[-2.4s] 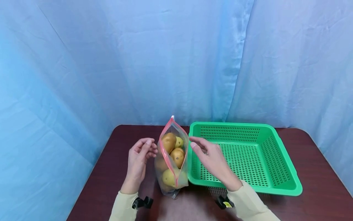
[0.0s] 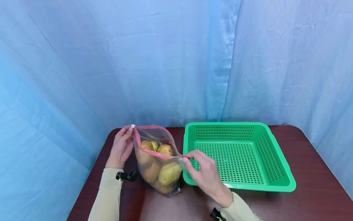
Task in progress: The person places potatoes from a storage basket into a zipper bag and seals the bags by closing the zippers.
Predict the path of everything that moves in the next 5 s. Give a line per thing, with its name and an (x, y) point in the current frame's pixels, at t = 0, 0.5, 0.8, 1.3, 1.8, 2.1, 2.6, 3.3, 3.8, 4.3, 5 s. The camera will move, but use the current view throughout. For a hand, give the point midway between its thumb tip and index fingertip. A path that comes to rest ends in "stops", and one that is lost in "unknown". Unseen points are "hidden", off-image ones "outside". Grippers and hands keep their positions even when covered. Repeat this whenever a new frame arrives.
clear zipper bag of potatoes: (158, 163) (155, 165) (156, 166) (156, 167) (156, 167) (156, 168) (155, 168) stops
left hand: (137, 126) (123, 135) (119, 139) (117, 145) (118, 149) (117, 149) (119, 149) (120, 148) (122, 148) (124, 146) (123, 143)
right hand: (186, 158) (189, 150) (191, 147) (192, 145) (188, 144) (176, 142) (147, 143) (129, 145) (125, 150) (127, 147) (133, 146)

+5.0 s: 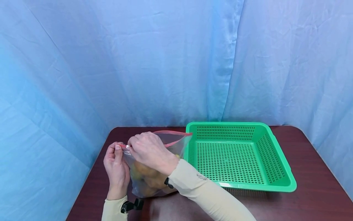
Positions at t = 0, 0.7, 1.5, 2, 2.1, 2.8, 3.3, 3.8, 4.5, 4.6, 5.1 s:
right hand: (134, 146) (139, 146) (137, 145) (142, 145) (143, 145) (149, 147) (150, 149) (153, 148) (154, 149) (155, 149) (158, 149)

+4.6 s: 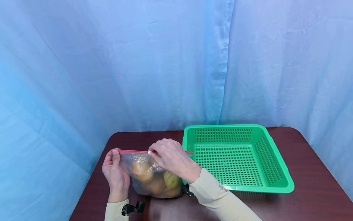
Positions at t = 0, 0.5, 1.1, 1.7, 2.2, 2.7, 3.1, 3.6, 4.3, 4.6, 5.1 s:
right hand: (153, 153) (156, 153) (159, 152) (162, 153) (164, 153) (167, 154) (169, 154) (172, 154) (172, 153) (174, 153) (177, 152)

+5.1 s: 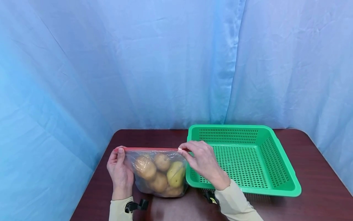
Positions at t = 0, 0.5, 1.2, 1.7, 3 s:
right hand: (181, 151) (182, 151) (184, 151) (187, 151) (188, 151)

